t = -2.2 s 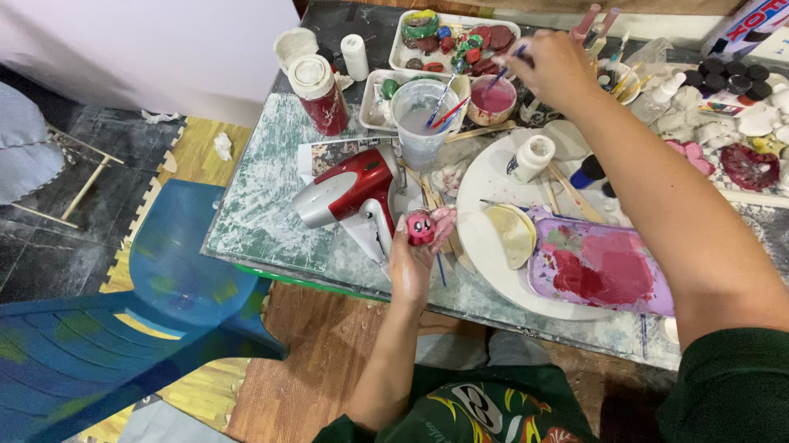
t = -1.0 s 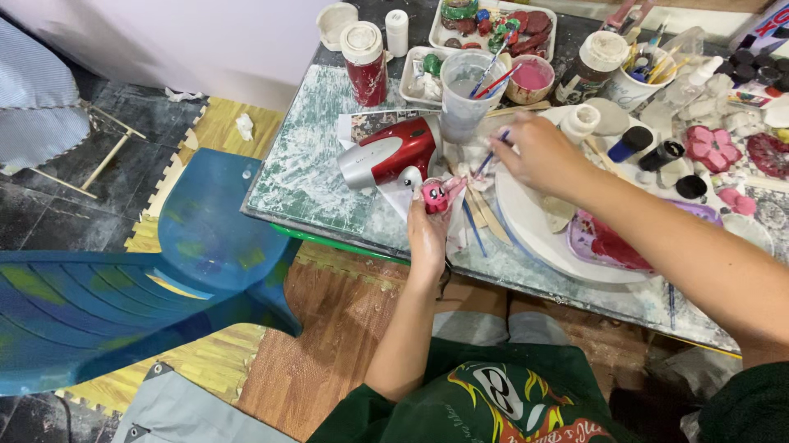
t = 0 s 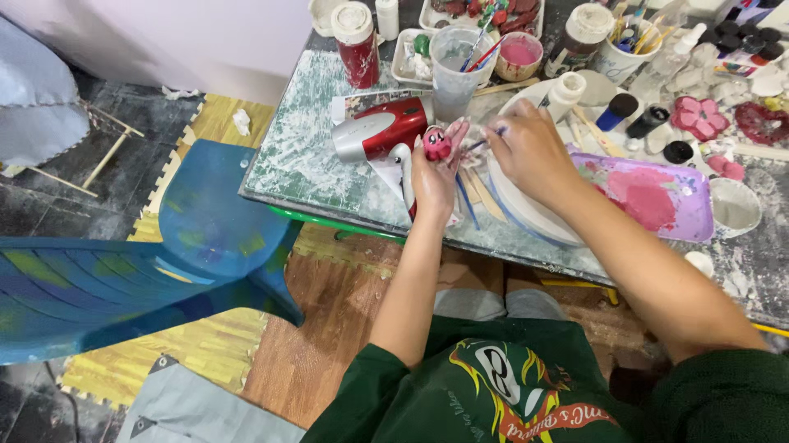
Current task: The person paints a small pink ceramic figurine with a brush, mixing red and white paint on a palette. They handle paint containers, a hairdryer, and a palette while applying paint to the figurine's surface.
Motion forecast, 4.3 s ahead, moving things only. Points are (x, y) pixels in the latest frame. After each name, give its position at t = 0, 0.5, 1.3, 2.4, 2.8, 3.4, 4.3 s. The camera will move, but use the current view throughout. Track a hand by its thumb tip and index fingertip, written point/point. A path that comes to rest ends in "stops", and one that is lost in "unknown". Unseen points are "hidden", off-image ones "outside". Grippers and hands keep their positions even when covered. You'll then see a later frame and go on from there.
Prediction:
small pink ceramic figurine: (436, 144) (448, 142) (449, 149) (447, 148) (449, 147) (449, 156) (511, 209)
blue-handled paintbrush: (486, 139) (499, 152) (493, 158) (522, 192) (505, 210) (614, 227) (740, 268)
left hand: (420, 140)/(444, 126) (434, 141)/(454, 129) (435, 144)/(457, 134) (433, 145)/(453, 133) (434, 144)/(456, 133) (433, 153)/(456, 140) (493, 200)/(529, 194)
right hand: (485, 141)/(489, 137) (498, 152)/(501, 150) (490, 156)/(496, 151) (528, 188)/(534, 195) (495, 211)/(500, 204) (684, 234)/(660, 229) outside/(788, 283)

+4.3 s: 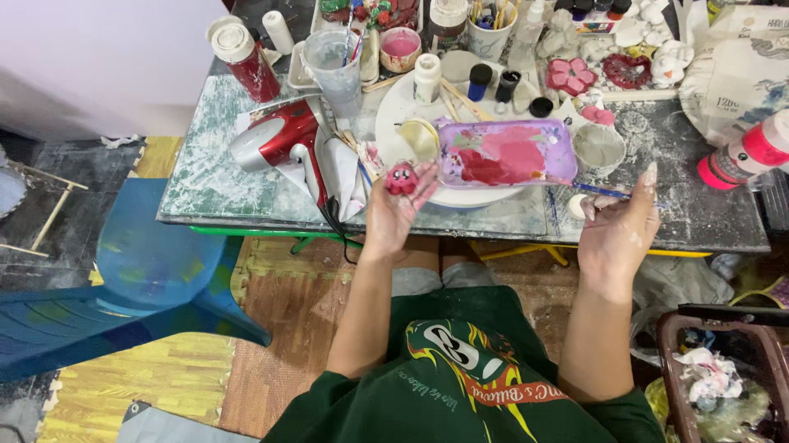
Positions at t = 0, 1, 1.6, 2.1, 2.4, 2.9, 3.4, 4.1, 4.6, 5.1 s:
small pink ceramic figurine: (402, 180) (398, 179) (399, 178) (400, 178) (398, 178) (400, 179) (399, 180) (397, 182) (427, 182) (460, 195)
blue-handled paintbrush: (592, 188) (539, 199) (548, 188) (543, 172) (562, 177) (542, 156) (581, 147) (546, 168) (525, 165) (525, 165)
left hand: (383, 174)/(415, 163) (381, 173)/(413, 160) (380, 174)/(412, 160) (382, 172)/(414, 160) (380, 171)/(411, 159) (383, 173)/(412, 161) (382, 175)/(413, 161) (377, 175)/(407, 163) (410, 174)/(444, 164) (443, 182)/(475, 171)
right hand: (654, 178)/(628, 191) (539, 198)/(541, 192) (548, 181)/(549, 182) (548, 166)/(551, 168) (564, 170)/(566, 171) (541, 152)/(544, 154) (599, 143)/(596, 154) (542, 174)/(550, 169) (539, 200)/(554, 160) (463, 220)/(476, 158)

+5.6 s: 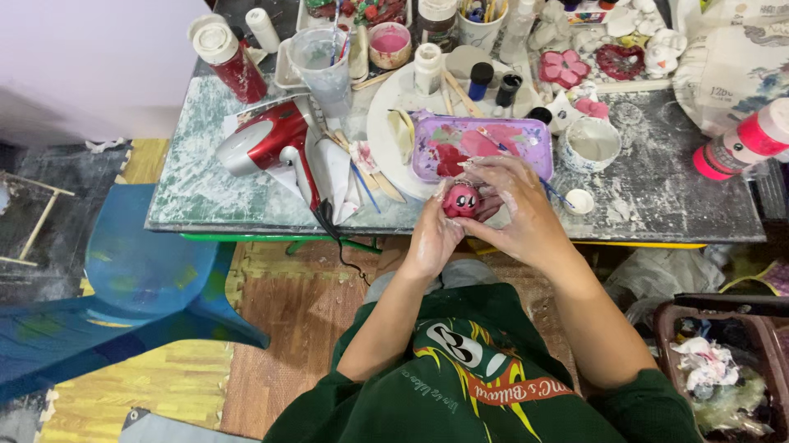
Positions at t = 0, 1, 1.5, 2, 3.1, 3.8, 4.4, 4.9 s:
small pink ceramic figurine: (461, 201) (341, 186) (353, 188) stops
red paint jar: (237, 73) (237, 73) (237, 73) (237, 73) (237, 73) (237, 73) (245, 77) (384, 141)
white jar lid: (215, 42) (215, 42) (215, 42) (215, 42) (215, 42) (215, 42) (229, 50) (419, 104)
left hand: (437, 190)/(462, 175) (277, 208)/(296, 179) (289, 198)/(309, 168) (381, 191)/(387, 182) (504, 161)/(502, 147) (353, 111)/(353, 106) (263, 81)/(221, 59) (412, 164)/(370, 103)
right hand: (461, 226)/(468, 169) (341, 203)/(334, 163) (353, 206)/(343, 164) (455, 208)/(448, 200) (654, 160)/(716, 141) (524, 151)/(525, 123) (434, 170)/(428, 149) (435, 176)/(469, 108)

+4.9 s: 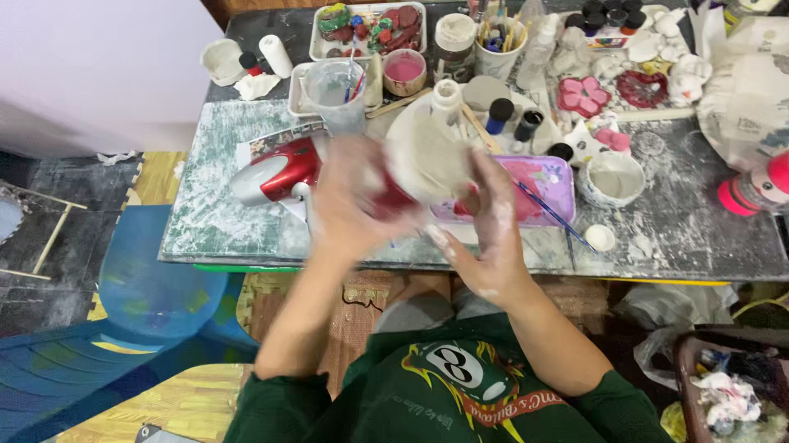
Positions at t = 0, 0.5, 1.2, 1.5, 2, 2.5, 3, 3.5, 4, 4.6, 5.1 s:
blue-handled paintbrush: (546, 209) (546, 209) (546, 209) (546, 209) (618, 222) (513, 282) (570, 253) (570, 210) (567, 205) (494, 274) (602, 221)
red paint jar: (392, 185) (523, 210) (502, 218) (430, 210) (454, 243) (468, 252) (461, 237) (438, 228) (435, 229) (462, 253) (433, 231)
white jar lid: (429, 158) (592, 211) (677, 204) (669, 226) stops
left hand: (421, 211)/(379, 152) (519, 256)/(517, 174) (515, 253)/(498, 185) (471, 232)/(420, 188) (479, 262)/(437, 219) (479, 262)/(450, 228) (476, 259)/(440, 217) (456, 251)/(414, 213) (454, 251)/(411, 212) (466, 261)/(447, 230) (453, 248)/(411, 214)
right hand: (446, 230)/(481, 167) (555, 209)/(578, 171) (654, 201)/(713, 187) (631, 224)/(675, 213) (654, 233)/(654, 230) (534, 302)/(554, 303) (655, 250)/(638, 261) (623, 229)/(613, 228) (616, 223)/(610, 225) (527, 296)/(522, 299) (661, 256)/(650, 251)

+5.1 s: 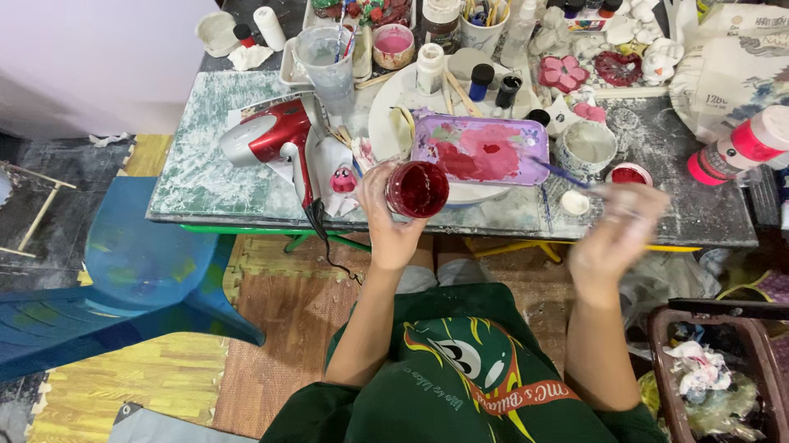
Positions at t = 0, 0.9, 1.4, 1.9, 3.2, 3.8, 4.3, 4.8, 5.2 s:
blue-handled paintbrush: (573, 180) (553, 170) (487, 171) (503, 167) (552, 165) (533, 160) stops
red paint jar: (415, 190) (391, 187) (381, 185) (391, 185) (398, 186) (406, 186) (426, 188) (440, 191) (446, 200)
white jar lid: (629, 178) (629, 178) (629, 178) (629, 178) (629, 178) (626, 183) (566, 189) (480, 189) (475, 187)
left hand: (433, 204)/(393, 166) (413, 201)/(369, 166) (404, 200)/(357, 166) (413, 201)/(367, 168) (421, 202)/(377, 166) (425, 202)/(383, 167) (438, 211)/(406, 169) (444, 223)/(440, 158) (460, 237)/(447, 163)
right hand: (622, 202)/(613, 200) (586, 181)/(577, 183) (539, 158)/(530, 163) (550, 145)/(542, 152) (565, 184)/(590, 162) (613, 195)/(681, 167) (551, 206)/(632, 157) (469, 218)/(477, 149) (470, 199)/(462, 144)

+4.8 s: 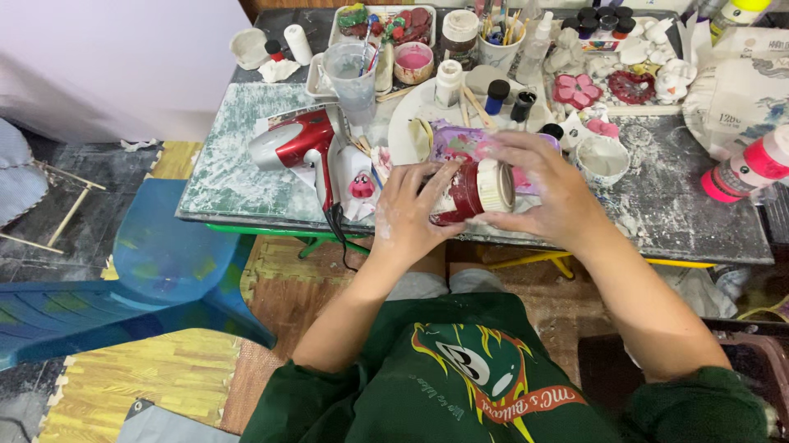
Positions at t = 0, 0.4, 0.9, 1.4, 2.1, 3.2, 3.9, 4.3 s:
red paint jar: (456, 193) (461, 202) (432, 225) (441, 234) (438, 271) (452, 180) (423, 159) (387, 160)
white jar lid: (496, 187) (491, 186) (469, 196) (482, 199) (479, 238) (500, 158) (466, 133) (415, 118)
left hand: (458, 225)/(458, 161) (475, 238)/(464, 168) (431, 239)/(461, 215) (448, 237)/(471, 218) (420, 156)/(473, 199) (416, 169)/(444, 185) (394, 169)/(386, 149) (371, 178)/(344, 160)
right hand: (484, 219)/(494, 153) (485, 202)/(479, 149) (468, 214)/(451, 161) (501, 225)/(459, 177) (514, 258)/(450, 210) (496, 194)/(477, 137) (465, 134)/(462, 89) (417, 116)/(413, 105)

